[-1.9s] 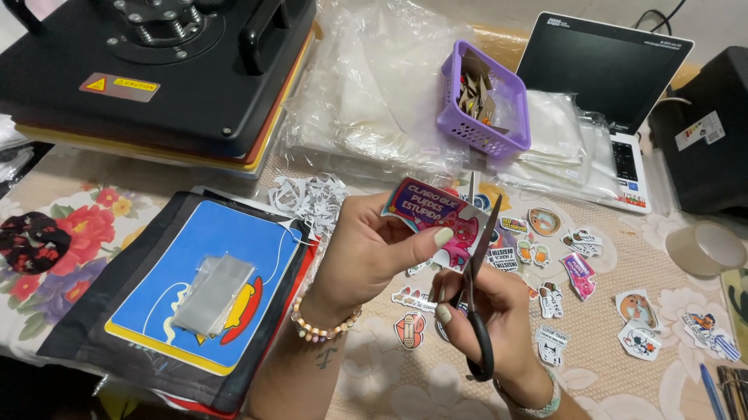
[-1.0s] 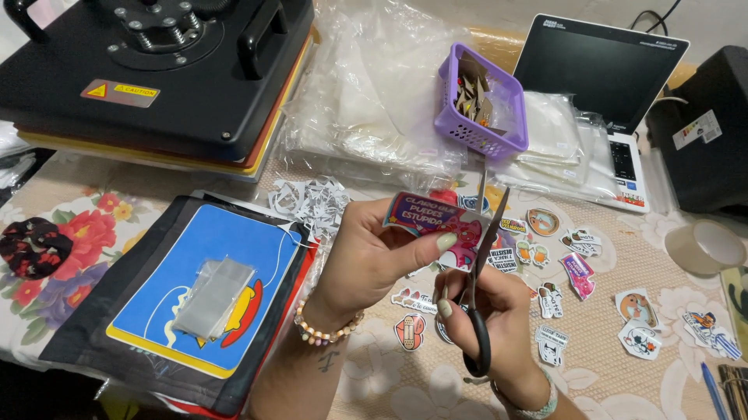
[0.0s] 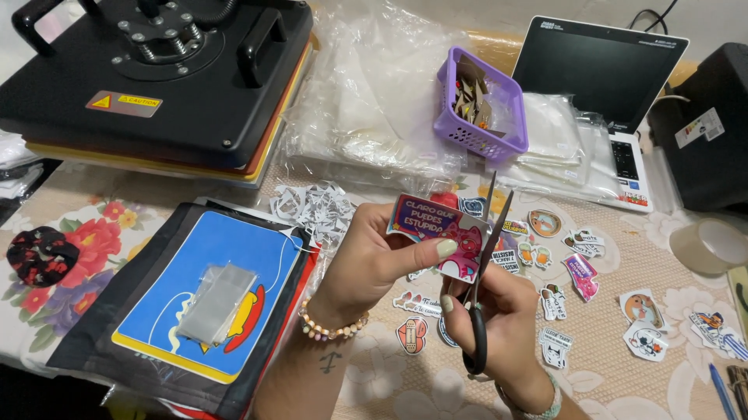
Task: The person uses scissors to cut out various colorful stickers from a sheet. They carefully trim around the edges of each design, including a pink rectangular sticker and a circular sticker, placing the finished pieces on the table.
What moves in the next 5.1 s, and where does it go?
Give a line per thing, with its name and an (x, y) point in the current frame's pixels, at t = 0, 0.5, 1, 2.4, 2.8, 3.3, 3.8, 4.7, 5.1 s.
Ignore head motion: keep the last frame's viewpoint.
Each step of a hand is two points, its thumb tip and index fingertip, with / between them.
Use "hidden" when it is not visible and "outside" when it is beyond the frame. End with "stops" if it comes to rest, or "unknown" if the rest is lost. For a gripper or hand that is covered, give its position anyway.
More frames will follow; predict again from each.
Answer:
black-handled scissors: (475, 287) (478, 290) (487, 280) (505, 276) (514, 282) (527, 286) (537, 306) (550, 366) (550, 370)
pink and purple text sticker: (439, 231) (437, 236) (463, 217) (488, 223) (503, 229) (523, 238) (537, 247) (553, 314) (554, 322)
left hand: (452, 248)/(459, 223) (452, 254)/(452, 241) (471, 257)/(465, 254) (497, 259)/(486, 271) (505, 269)/(482, 284) (516, 277)/(518, 275) (515, 288)/(515, 282) (505, 330)/(494, 323) (506, 336)/(495, 331)
right hand: (442, 296)/(455, 301) (449, 306)/(460, 314) (454, 296)/(469, 306) (470, 286)/(480, 291) (480, 292)/(489, 295) (487, 291)/(493, 282) (497, 313)/(505, 316) (535, 396)/(547, 404) (538, 401)/(550, 408)

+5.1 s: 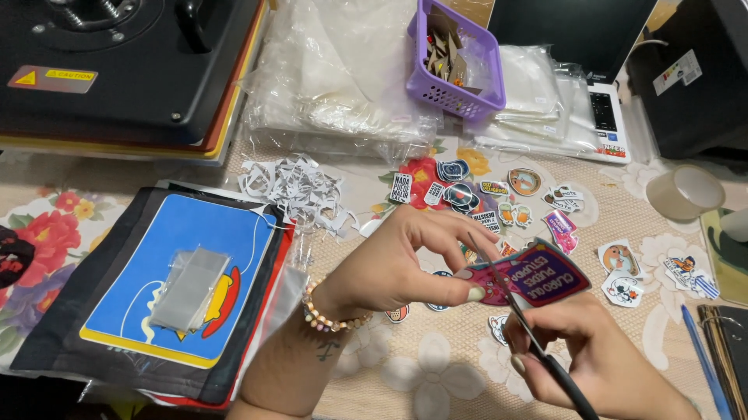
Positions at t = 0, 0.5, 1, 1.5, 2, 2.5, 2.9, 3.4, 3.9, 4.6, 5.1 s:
black-handled scissors: (524, 324) (524, 311) (521, 305) (503, 310) (497, 301) (492, 296) (495, 274) (494, 263) (492, 264) (489, 265) (461, 237)
pink and purple text sticker: (524, 276) (527, 265) (524, 254) (482, 256) (473, 258) (467, 253) (464, 254) (467, 260) (466, 269) (461, 267) (414, 209)
left hand: (476, 295)/(465, 291) (483, 289)/(471, 285) (485, 286)/(472, 281) (471, 255)/(464, 254) (467, 254)/(449, 263) (462, 247)/(451, 251) (458, 247)/(463, 233) (460, 255)/(469, 238) (458, 265)/(455, 263) (454, 264)/(461, 251) (409, 203)/(417, 191)
right hand: (513, 355)/(524, 360) (495, 336)/(512, 350) (486, 324)/(500, 330) (472, 327)/(479, 327) (468, 319)/(473, 316) (462, 312)/(471, 315) (463, 302)/(469, 314) (453, 295)/(474, 304) (451, 290)/(470, 299) (452, 300)/(468, 299) (439, 263)/(431, 253)

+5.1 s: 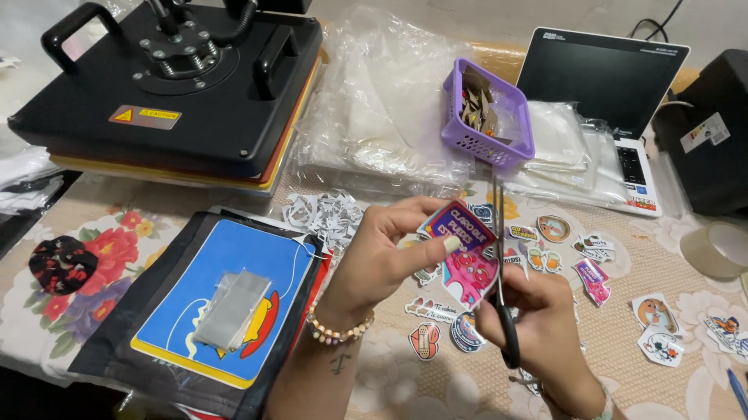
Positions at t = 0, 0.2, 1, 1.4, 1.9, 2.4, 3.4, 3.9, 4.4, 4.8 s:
black-handled scissors: (500, 280) (460, 244) (437, 203) (688, 256) (688, 290) (673, 298) (637, 314) (617, 303) (554, 351) (544, 347)
pink and purple text sticker: (462, 251) (426, 221) (372, 191) (612, 253) hidden hidden hidden hidden hidden hidden
large round orange sticker: (654, 314) (654, 314) (654, 314) (654, 314) (654, 314) (649, 312) (546, 309) (530, 298) (526, 287) (528, 296)
left hand: (457, 244)/(465, 234) (422, 213)/(429, 210) (372, 189)/(375, 192) (493, 275)/(495, 257) (505, 280)/(507, 274) (492, 273)/(495, 267) (574, 339)/(562, 287) (557, 311)/(563, 293) (544, 294)/(544, 289) (545, 301)/(537, 310)
right hand: (477, 303)/(471, 293) (442, 271)/(433, 257) (417, 221)/(415, 216) (617, 272)/(639, 270) (657, 287)/(665, 286) (668, 319)/(667, 308) (581, 317)/(613, 325) (576, 322)/(580, 298) (514, 373)/(533, 344) (508, 350)/(519, 354)

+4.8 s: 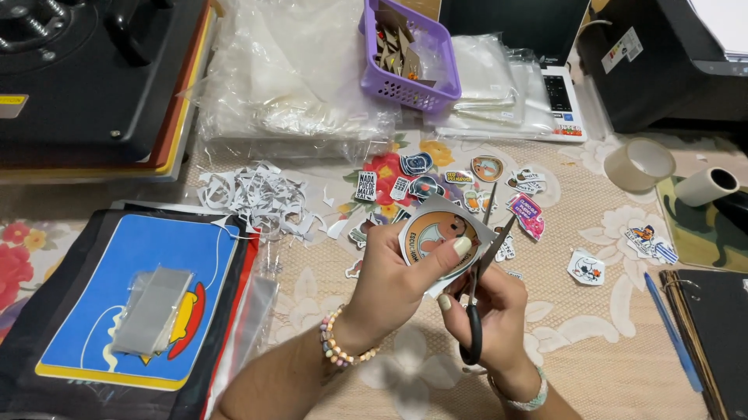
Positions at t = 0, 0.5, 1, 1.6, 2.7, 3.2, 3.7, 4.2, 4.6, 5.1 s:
black-handled scissors: (475, 287) (473, 286) (471, 284) (471, 282) (477, 288) (480, 289) (483, 289) (487, 286) (489, 292) (498, 313)
large round orange sticker: (442, 241) (443, 251) (439, 249) (439, 247) (446, 249) (444, 251) (447, 256) (454, 257) (455, 260) (452, 273)
left hand: (463, 243)/(457, 253) (467, 246)/(469, 243) (461, 243)/(463, 245) (461, 244)/(461, 247) (469, 249)/(466, 252) (470, 254)/(470, 250) (472, 258)/(473, 247) (478, 258)/(480, 257) (481, 262)/(483, 258) (478, 284)/(485, 269)
right hand: (440, 297)/(454, 299) (442, 300)/(438, 279) (442, 300)/(434, 263) (444, 303)/(439, 275) (453, 304)/(464, 311) (450, 298)/(462, 306) (452, 299)/(464, 303) (468, 305)/(452, 270) (467, 305)/(462, 292) (466, 325)/(480, 330)

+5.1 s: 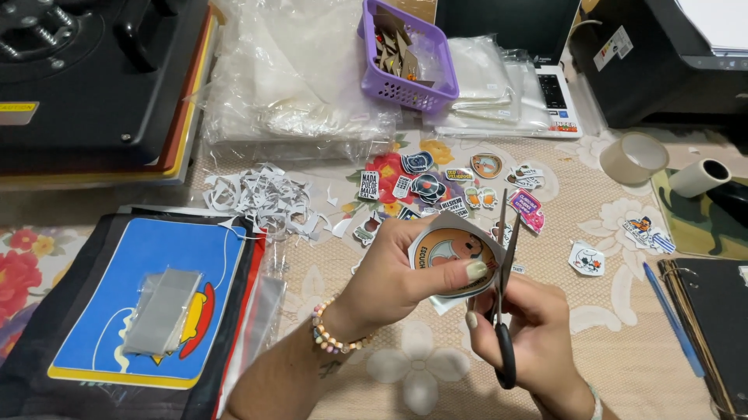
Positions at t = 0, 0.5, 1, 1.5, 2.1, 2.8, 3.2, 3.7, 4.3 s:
black-handled scissors: (499, 299) (500, 307) (498, 307) (500, 299) (498, 301) (489, 278) (491, 279) (500, 290) (501, 290)
large round orange sticker: (453, 259) (447, 270) (444, 272) (446, 265) (445, 263) (450, 238) (452, 242) (455, 251) (458, 250)
left hand: (479, 269)/(485, 255) (470, 286)/(466, 277) (472, 291)/(475, 277) (473, 281)/(476, 270) (475, 279)/(472, 274) (465, 234)/(462, 247) (468, 239)/(474, 237) (472, 248)/(477, 247) (476, 251)/(476, 259)
right hand: (469, 311)/(482, 316) (479, 329)/(488, 331) (476, 331)/(488, 333) (472, 321)/(486, 326) (478, 320)/(488, 325) (461, 288)/(471, 295) (463, 291)/(476, 299) (476, 306)/(488, 314) (477, 307)/(489, 313)

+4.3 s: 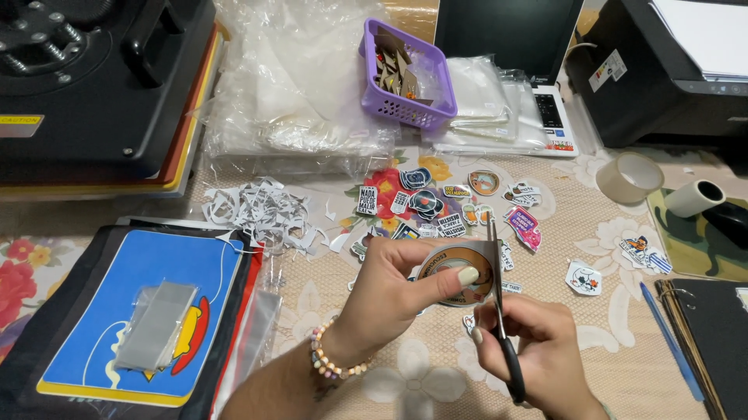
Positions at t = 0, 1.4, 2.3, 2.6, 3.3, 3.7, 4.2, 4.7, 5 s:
black-handled scissors: (499, 313) (479, 303) (484, 309) (487, 315) (481, 309) stops
large round orange sticker: (456, 274) (442, 264) (447, 274) stops
left hand: (474, 276)/(474, 283) (459, 261)/(466, 250) (464, 275)/(464, 277) (462, 279)/(462, 281) (467, 266)/(474, 244) (465, 269)/(473, 240) (465, 272)/(475, 246) (467, 267)/(465, 283) (464, 267)/(469, 263)
right hand: (475, 329)/(487, 336) (449, 315)/(458, 320) (456, 323)/(469, 331) (460, 331)/(471, 337) (452, 323)/(462, 330) (455, 323)/(462, 331) (458, 332)/(466, 338) (455, 322)/(459, 323) (456, 322)/(467, 330)

